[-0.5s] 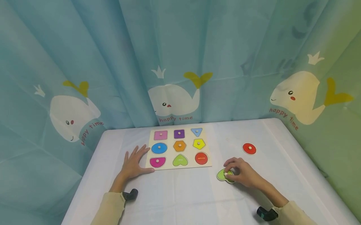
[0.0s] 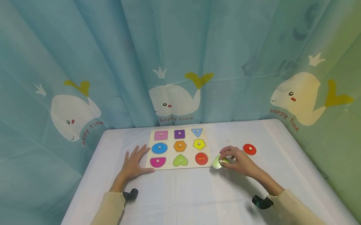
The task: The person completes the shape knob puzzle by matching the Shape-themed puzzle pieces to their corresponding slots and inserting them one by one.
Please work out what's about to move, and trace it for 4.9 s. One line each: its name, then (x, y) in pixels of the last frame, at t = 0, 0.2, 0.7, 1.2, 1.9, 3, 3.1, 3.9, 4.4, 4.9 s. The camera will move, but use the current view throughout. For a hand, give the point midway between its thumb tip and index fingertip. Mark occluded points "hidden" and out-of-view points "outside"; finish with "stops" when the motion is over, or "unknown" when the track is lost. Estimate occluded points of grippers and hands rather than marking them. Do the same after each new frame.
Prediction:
green heart puzzle piece: (221, 162) (216, 159) (199, 152) (187, 153) (181, 159) stops
right hand: (220, 164) (215, 160) (198, 153) (186, 153) (180, 159) (180, 161) (180, 161) (185, 155) (205, 148) (232, 143)

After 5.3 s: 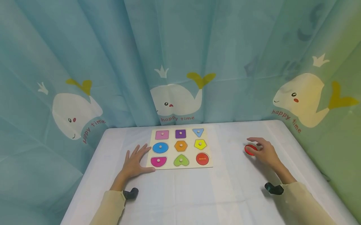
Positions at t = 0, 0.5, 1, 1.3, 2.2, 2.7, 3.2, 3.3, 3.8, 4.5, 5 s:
red circle puzzle piece: (251, 150) (251, 149) (251, 149) (251, 150) (251, 150) (251, 149) (251, 150) (251, 149) (248, 146) (229, 142) (216, 146)
right hand: (248, 144) (250, 149) (253, 150) (253, 150) (253, 150) (253, 150) (253, 150) (253, 150) (249, 145) (230, 142) (217, 146)

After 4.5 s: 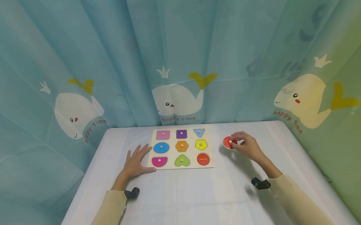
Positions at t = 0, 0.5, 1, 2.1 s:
red circle puzzle piece: (230, 142) (217, 146) (207, 153) (203, 159)
right hand: (231, 142) (218, 147) (208, 154) (204, 160)

